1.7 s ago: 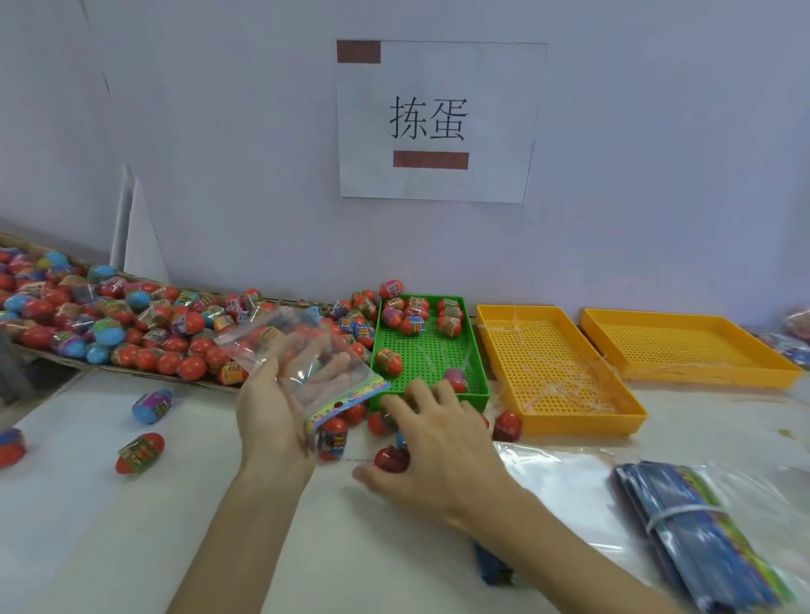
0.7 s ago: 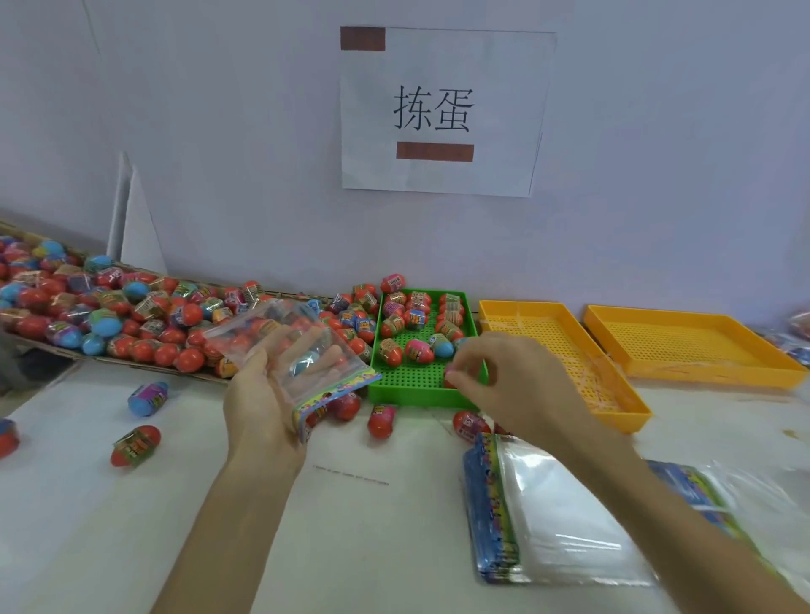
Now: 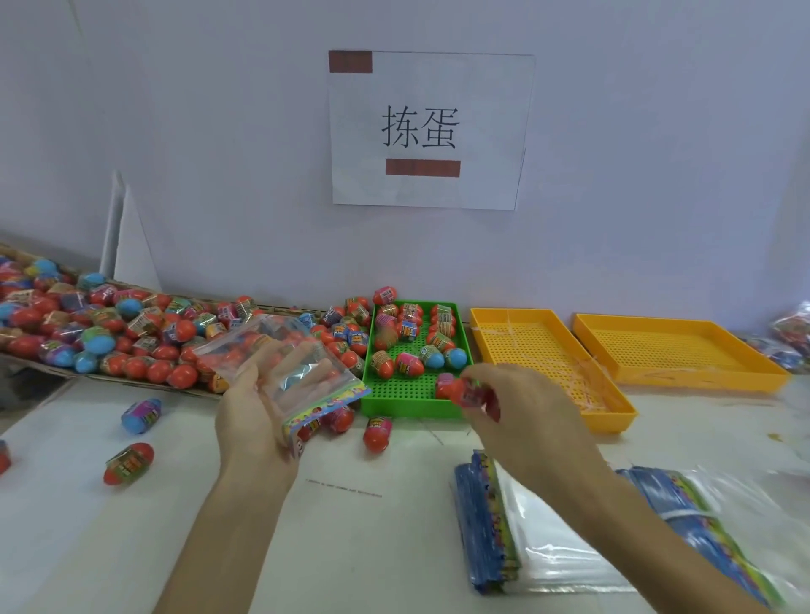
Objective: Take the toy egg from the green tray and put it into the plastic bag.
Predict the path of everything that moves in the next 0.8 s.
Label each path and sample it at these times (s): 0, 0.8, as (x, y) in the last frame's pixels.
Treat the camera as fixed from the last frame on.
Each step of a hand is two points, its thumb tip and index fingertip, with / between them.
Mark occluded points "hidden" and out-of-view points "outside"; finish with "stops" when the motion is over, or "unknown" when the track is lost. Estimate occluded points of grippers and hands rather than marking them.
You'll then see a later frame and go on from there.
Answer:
clear plastic bag with colorful header: (281, 373) (243, 373)
left hand: (263, 358)/(284, 335) (223, 360)/(238, 336)
right hand: (454, 395)/(454, 376) (261, 445)/(294, 389)

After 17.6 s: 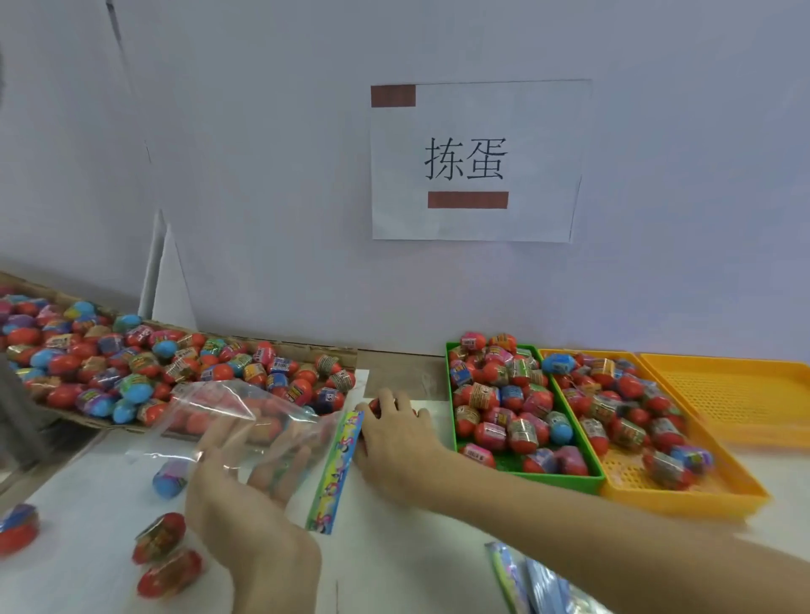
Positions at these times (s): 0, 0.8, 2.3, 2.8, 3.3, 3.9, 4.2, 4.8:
yellow plastic tray: (747, 399) (747, 399) (747, 399) hidden hidden (399, 447) (395, 430) (378, 400)
right hand: (355, 438)/(364, 415) (588, 371)/(590, 343) unknown

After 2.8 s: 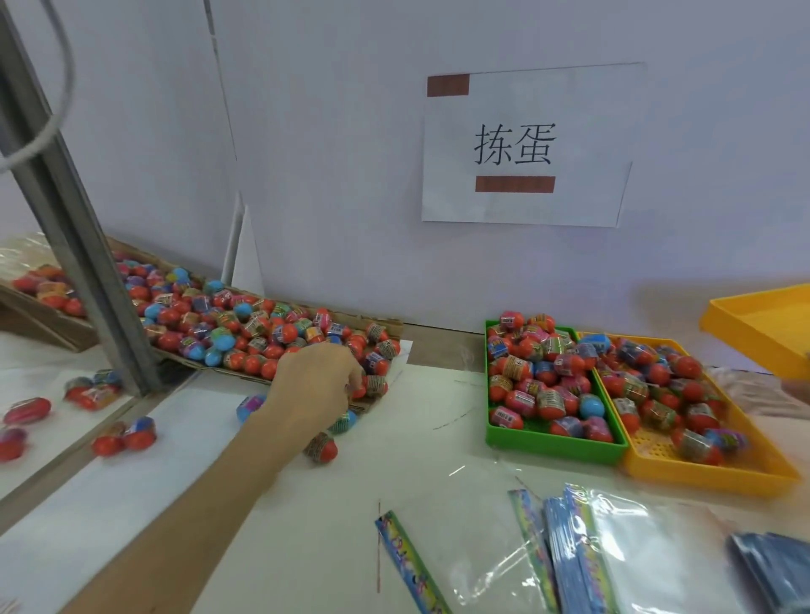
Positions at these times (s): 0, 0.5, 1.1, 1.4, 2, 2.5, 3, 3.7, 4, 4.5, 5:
yellow plastic tray: hidden hidden (435, 396) (432, 384) (419, 362) (417, 360) (405, 358) (403, 370) (402, 370) (397, 371) (381, 366)
blue and green toy egg: (343, 420) (343, 420) (343, 420) (343, 420) (343, 420) (343, 420) (343, 420) (343, 420) (343, 420) (316, 420) (300, 416)

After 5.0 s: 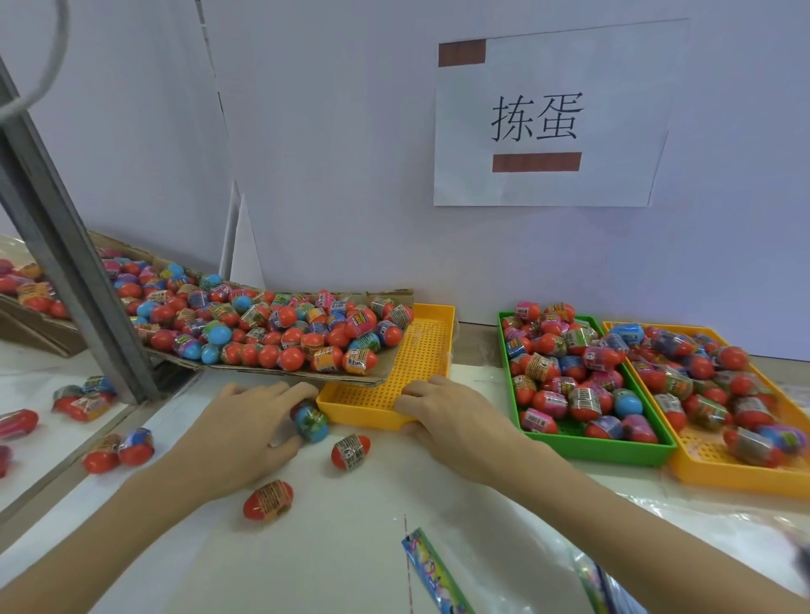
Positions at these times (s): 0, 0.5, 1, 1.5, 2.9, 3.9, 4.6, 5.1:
yellow plastic tray: (399, 366) (397, 365) (425, 374) (440, 381) stops
blue and purple toy egg: hidden hidden hidden hidden (506, 293) (406, 413) stops
blue and green toy egg: (310, 422) (287, 421) (282, 425) (273, 433) (513, 311) (433, 396) stops
red toy egg with green wrapper: hidden (302, 400) (296, 406) (299, 414) (532, 284) (438, 415) stops
red toy egg with orange wrapper: (268, 500) (268, 500) (268, 500) (268, 500) (604, 336) (466, 394) stops
red toy egg with dark wrapper: (351, 452) (351, 452) (351, 452) (351, 452) (579, 334) (469, 373) stops
pair of red and blue toy eggs: (119, 451) (119, 451) (119, 451) (119, 451) (119, 451) (126, 447) (494, 347) (500, 333)
left hand: (313, 429)/(322, 384) (309, 414)/(307, 379) (304, 417)/(301, 384) (302, 426)/(307, 392) (537, 283)/(528, 277) (184, 437)/(149, 415) (459, 367)/(464, 293) (560, 515)/(554, 458)
right hand: (399, 420)/(392, 409) (401, 414)/(394, 402) (430, 427)/(422, 411) (374, 463)/(354, 426) (565, 339)/(576, 316) (496, 320)/(482, 306) (553, 332)/(537, 339) (633, 443)/(621, 453)

